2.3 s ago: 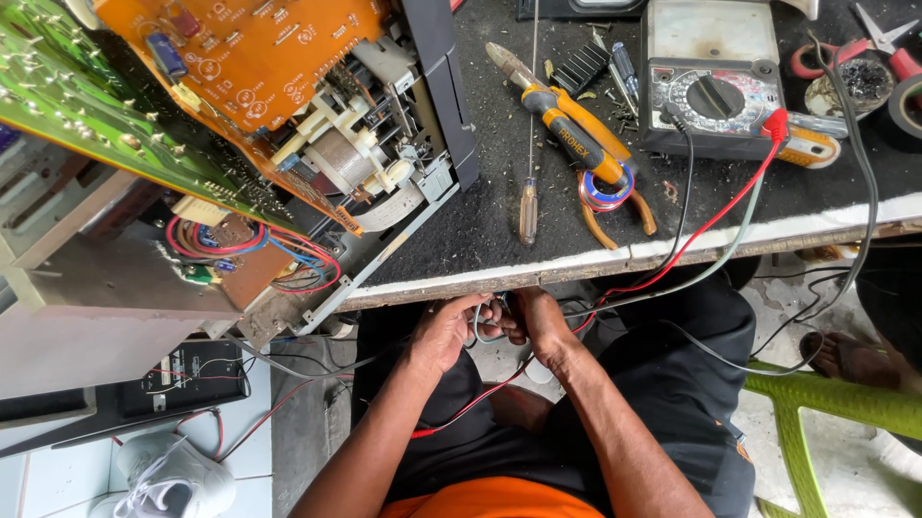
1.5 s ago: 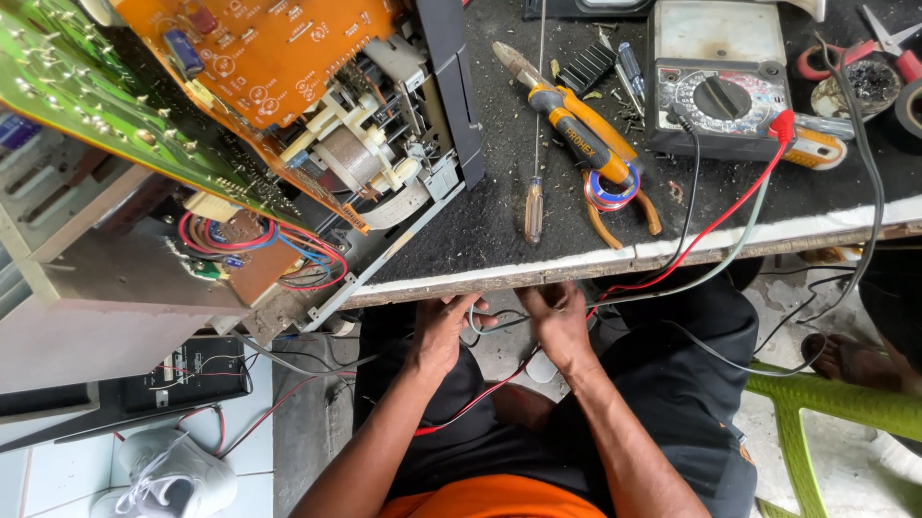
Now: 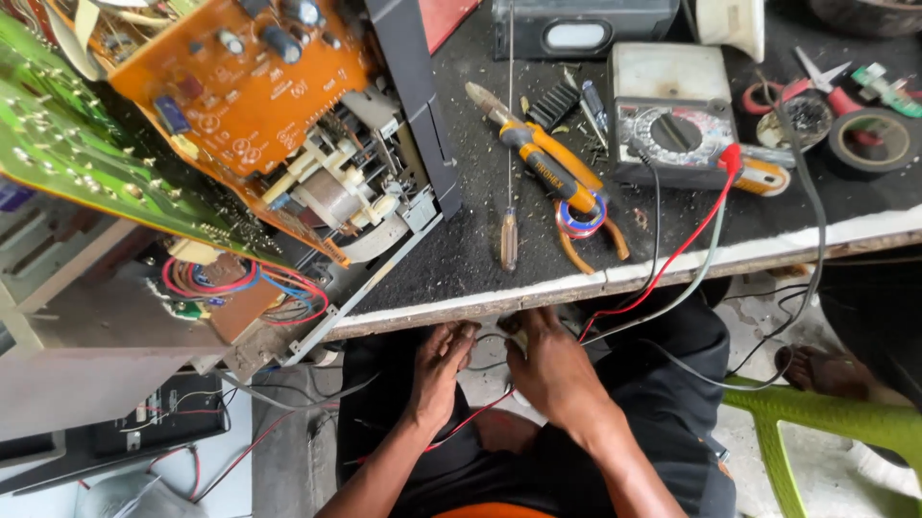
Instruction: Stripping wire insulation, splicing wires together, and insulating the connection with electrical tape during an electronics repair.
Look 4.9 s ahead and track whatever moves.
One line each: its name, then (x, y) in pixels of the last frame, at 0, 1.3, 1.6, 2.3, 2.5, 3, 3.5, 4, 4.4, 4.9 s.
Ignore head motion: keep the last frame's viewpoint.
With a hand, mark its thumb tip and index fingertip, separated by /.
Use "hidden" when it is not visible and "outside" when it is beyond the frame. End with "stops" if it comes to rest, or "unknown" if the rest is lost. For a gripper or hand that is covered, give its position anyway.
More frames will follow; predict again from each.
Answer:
gray cables with stripped ends: (483, 345) hidden (506, 422) (539, 414) (528, 417) (525, 414) (543, 441) (547, 441) (546, 432) (550, 431)
yellow-green lighter: (520, 341) (553, 242) stops
left hand: (471, 334)/(476, 334) (532, 428)/(531, 438) (524, 441)/(543, 452) (524, 396)/(554, 358) (531, 411)/(537, 389) (537, 417)/(541, 403) (553, 448)/(551, 450) (558, 446)/(558, 447) (555, 441)/(552, 437) (557, 441)/(555, 436)
right hand: (509, 348)/(515, 334) (801, 147)/(809, 145) (843, 160)/(833, 164) (538, 497)/(539, 478) (534, 499)/(534, 490) (531, 482)/(524, 466) (590, 453)/(573, 435) (616, 427)/(592, 427) (614, 438)/(597, 434) (600, 423)/(593, 426)

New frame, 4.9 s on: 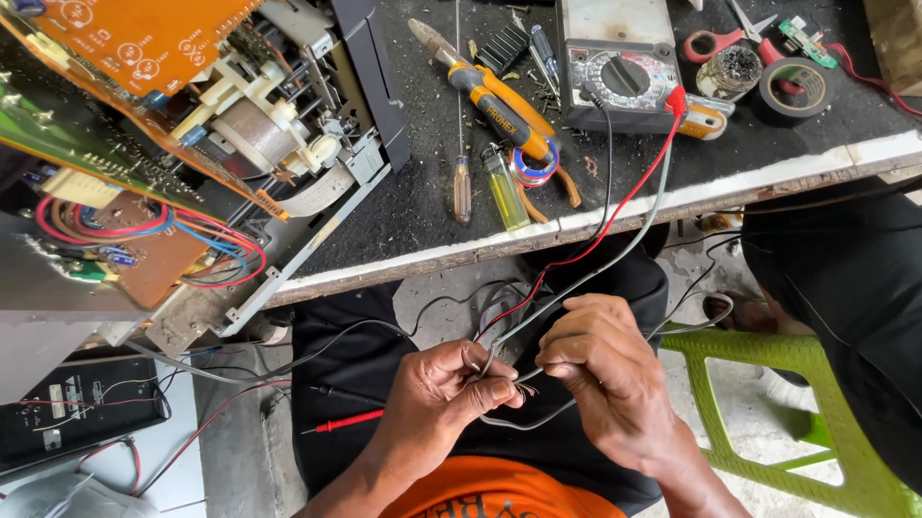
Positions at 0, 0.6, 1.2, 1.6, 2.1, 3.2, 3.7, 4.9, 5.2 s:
left hand: (514, 387)/(512, 382) (512, 368)/(523, 348) (518, 375)/(521, 362) (516, 377)/(519, 353) (513, 374)/(510, 349) (515, 399)/(515, 386) (510, 384)/(499, 365) (505, 385)/(500, 379) (508, 385)/(499, 373)
right hand: (555, 362)/(548, 367) (557, 389)/(550, 387) (537, 391)/(530, 379) (540, 377)/(534, 371) (530, 392)/(543, 353) (538, 391)/(533, 403) (539, 395)/(547, 367) (537, 378)/(530, 381) (518, 394)/(521, 378)

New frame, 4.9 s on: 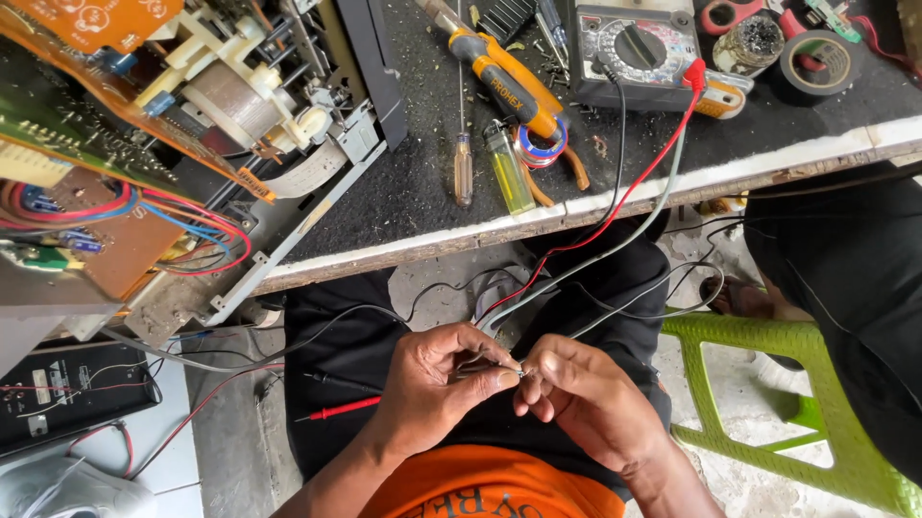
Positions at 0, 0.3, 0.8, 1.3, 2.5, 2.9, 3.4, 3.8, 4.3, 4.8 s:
gray cables with stripped ends: (511, 370) (506, 364) (494, 358) (503, 384) (490, 362) (494, 353) (497, 352) (498, 359) (501, 361) (496, 369)
left hand: (510, 370)/(505, 365) (513, 371)/(504, 359) (503, 360)/(494, 349) (512, 385)/(498, 382) (502, 364)/(489, 359) (497, 359)/(484, 346) (492, 355)/(492, 346) (505, 360)/(497, 363) (510, 371)/(502, 368) (495, 376)/(489, 369)
right hand: (543, 363)/(535, 366) (525, 381)/(528, 364) (516, 385)/(526, 348) (526, 379)/(526, 391) (513, 377)/(520, 375) (531, 379)/(521, 365) (525, 368)/(522, 362) (522, 371)/(522, 368) (525, 378)/(520, 379) (522, 390)/(527, 378)

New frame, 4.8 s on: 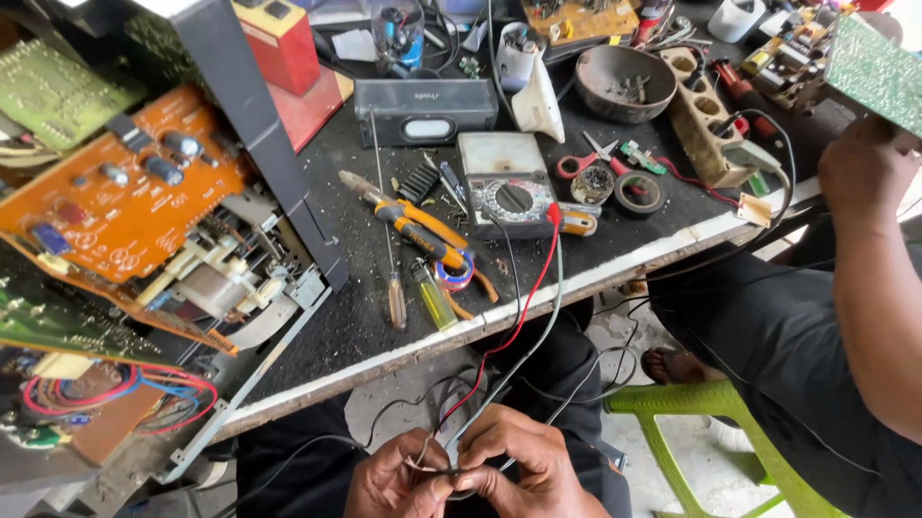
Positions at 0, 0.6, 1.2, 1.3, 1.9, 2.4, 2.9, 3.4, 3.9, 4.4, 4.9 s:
gray cables with stripped ends: (444, 469) (380, 441) (415, 453) (414, 456) (425, 463) (430, 479) (428, 480) (429, 476) (430, 480) stops
black electrical tape roll: (638, 193) (638, 193) (652, 192) (656, 209) (471, 439) (484, 454) (490, 463) stops
left hand: (448, 478)/(442, 473) (395, 449)/(393, 445) (448, 463)/(431, 415) (450, 460)/(434, 419) (471, 463)/(471, 439) (473, 495)/(475, 476) (470, 488)/(478, 478) (474, 477)/(475, 476) (475, 486)/(486, 462) (477, 485)/(484, 464) (471, 489)/(480, 466)
right hand: (460, 479)/(466, 469) (845, 161)/(865, 137) (636, 221)/(650, 204) (642, 237)/(657, 222) (492, 459)/(480, 459) (492, 453)/(498, 411) (496, 452)/(503, 417) (499, 449)/(495, 436) (485, 448)/(479, 417) (491, 445)/(499, 422) (490, 447)/(495, 432)

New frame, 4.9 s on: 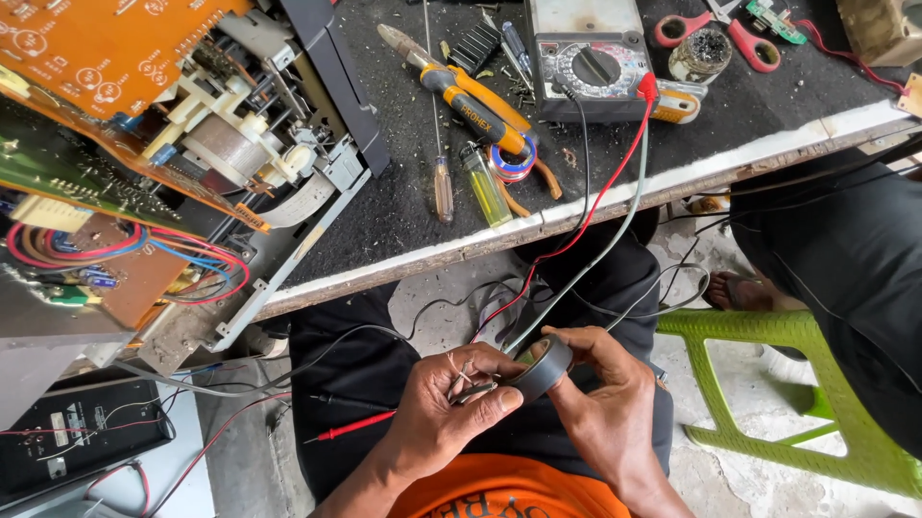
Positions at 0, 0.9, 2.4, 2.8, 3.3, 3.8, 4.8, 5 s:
gray cables with stripped ends: (470, 386) (484, 381) (490, 373) (487, 371) (490, 369) (484, 375) (499, 397) (499, 397)
black electrical tape roll: (539, 370) (555, 389) (545, 375) (534, 376) (541, 378) (543, 373) (546, 401) (546, 402)
left hand: (515, 395)/(526, 374) (530, 391)/(538, 381) (521, 381)/(531, 375) (516, 380)/(526, 370) (524, 381)/(524, 380) (523, 384)/(531, 369) (551, 412)/(549, 399) (552, 414)/(549, 399)
right hand: (537, 356)/(544, 342) (555, 403)/(566, 377) (565, 373)/(557, 356) (563, 369)/(548, 352) (565, 372)/(552, 361) (557, 379)/(559, 354) (558, 420)/(568, 398) (557, 418)/(582, 405)

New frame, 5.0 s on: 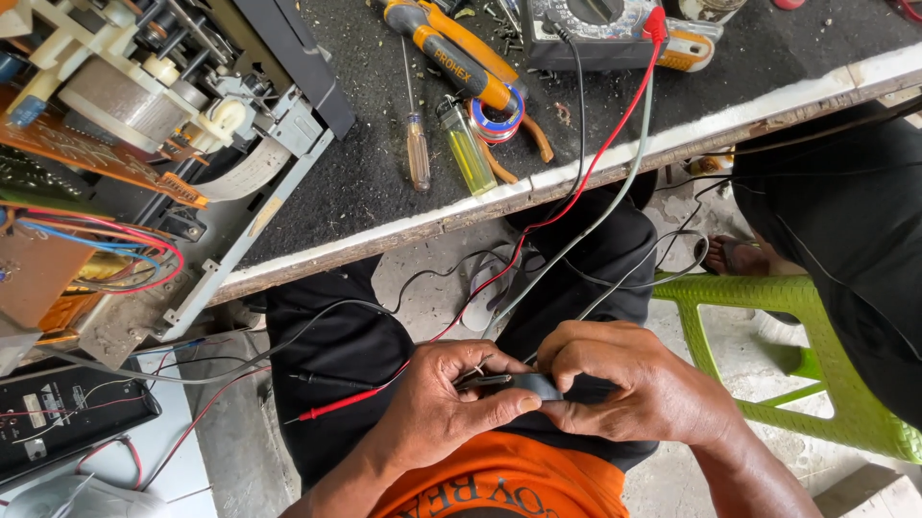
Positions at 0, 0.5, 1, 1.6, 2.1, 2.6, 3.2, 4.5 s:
gray cables with stripped ends: (478, 380) (479, 379) (486, 386) (493, 402) (494, 403) (487, 399) (474, 389) (454, 392)
black electrical tape roll: (529, 386) (530, 386) (534, 389) (537, 395) (539, 394) (536, 398) (519, 394) (490, 418)
left hand: (535, 398)/(532, 380) (535, 397)/(535, 383) (546, 402)/(541, 386) (557, 425)/(540, 402) (558, 425)/(544, 397) (555, 422)/(538, 399) (535, 411)/(521, 388) (507, 421)/(500, 409)
right hand: (539, 404)/(567, 390) (546, 423)/(570, 387) (550, 410)/(572, 393) (541, 430)/(570, 406) (538, 429)/(572, 408) (548, 426)/(586, 423) (575, 394)/(547, 388) (530, 452)/(530, 422)

